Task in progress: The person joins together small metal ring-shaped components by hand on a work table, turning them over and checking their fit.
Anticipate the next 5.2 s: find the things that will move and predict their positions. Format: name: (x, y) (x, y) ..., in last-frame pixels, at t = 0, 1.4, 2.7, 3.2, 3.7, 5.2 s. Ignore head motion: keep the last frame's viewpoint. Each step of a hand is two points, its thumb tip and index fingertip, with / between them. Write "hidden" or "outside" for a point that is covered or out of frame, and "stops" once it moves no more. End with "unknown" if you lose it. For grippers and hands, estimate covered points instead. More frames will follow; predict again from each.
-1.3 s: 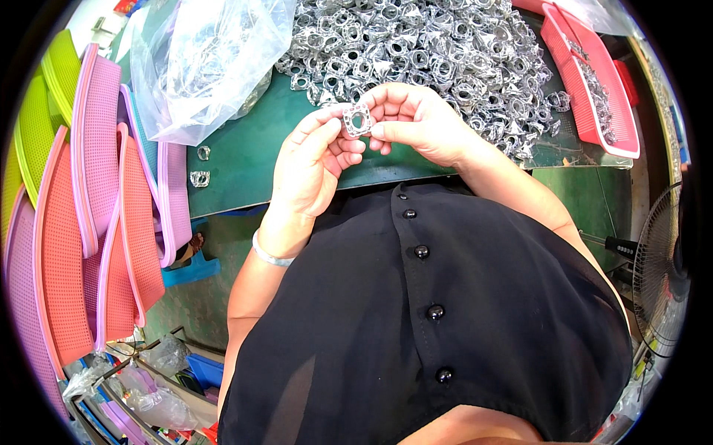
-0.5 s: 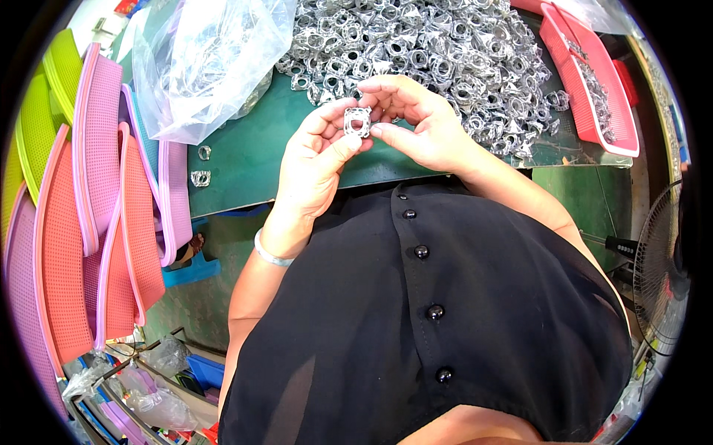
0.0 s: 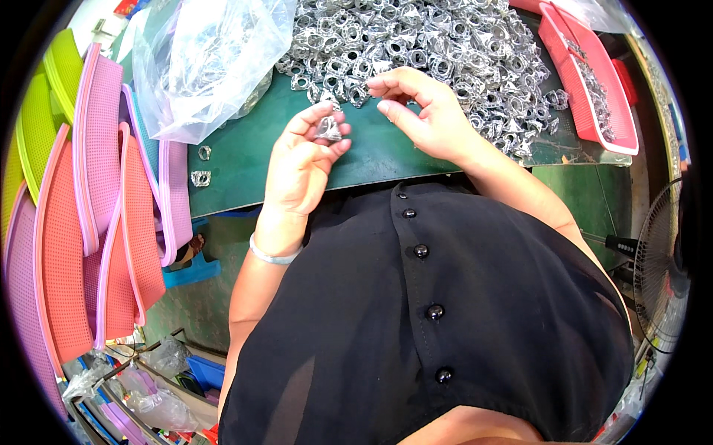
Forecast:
square silver metal ring component: (329, 129) (342, 147) (342, 153) (343, 155) (341, 154) (350, 157)
left hand: (329, 141)/(331, 107) (338, 113)/(356, 118) (339, 118)/(357, 120) (339, 117)/(358, 122) (337, 115)/(360, 122) (355, 128)/(360, 104)
right hand: (386, 108)/(371, 86) (371, 127)/(357, 84) (376, 128)/(358, 93) (375, 129)/(360, 92) (375, 126)/(360, 96) (380, 131)/(363, 93)

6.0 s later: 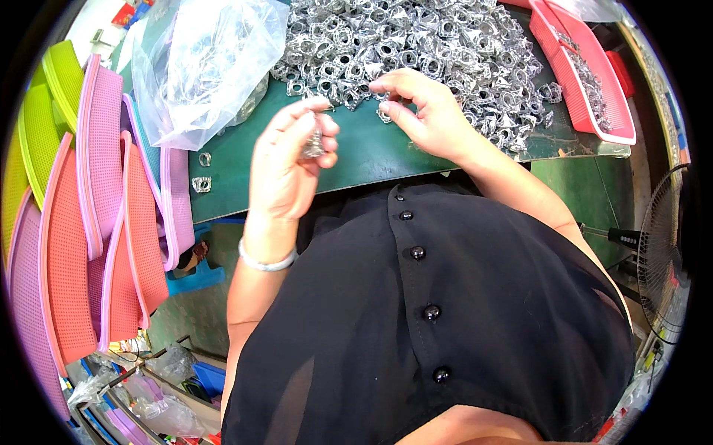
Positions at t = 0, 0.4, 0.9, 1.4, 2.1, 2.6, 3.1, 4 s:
square silver metal ring component: (314, 131) (138, 67) hidden hidden hidden hidden hidden hidden
left hand: (306, 117)/(320, 102) (158, 50)/(147, 41) (307, 115)/(300, 89) (363, 132)/(354, 98) (363, 136)/(352, 97) (362, 136)/(350, 97) (361, 135)/(352, 103) (352, 126)/(352, 106)
right hand: (386, 109)/(371, 89) (371, 112)/(354, 101) (377, 122)/(365, 105) (379, 128)/(369, 107) (382, 132)/(365, 93) (379, 129)/(365, 100) stops

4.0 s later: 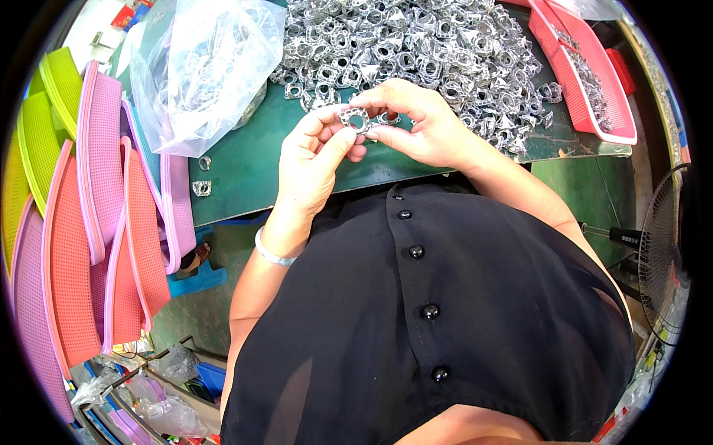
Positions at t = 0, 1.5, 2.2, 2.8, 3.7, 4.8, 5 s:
square silver metal ring component: (355, 120) (351, 126) (357, 113) (353, 120) (354, 119) (337, 147) (334, 151)
left hand: (349, 130)/(349, 110) (337, 122)/(340, 109) (345, 127)/(343, 105) (346, 131)/(343, 103) (346, 131)/(336, 95) (355, 137)/(353, 128) (367, 143)/(361, 128)
right hand: (375, 131)/(356, 106) (372, 141)/(371, 130) (370, 135)/(365, 115) (372, 135)/(366, 98) (372, 133)/(362, 94) (377, 133)/(371, 126) (373, 135)/(365, 125)

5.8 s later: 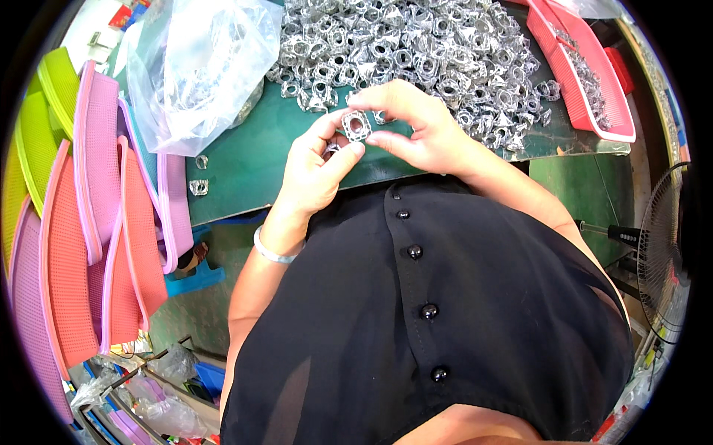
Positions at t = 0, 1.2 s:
right hand: (374, 136)/(355, 108) (399, 121)/(390, 115)

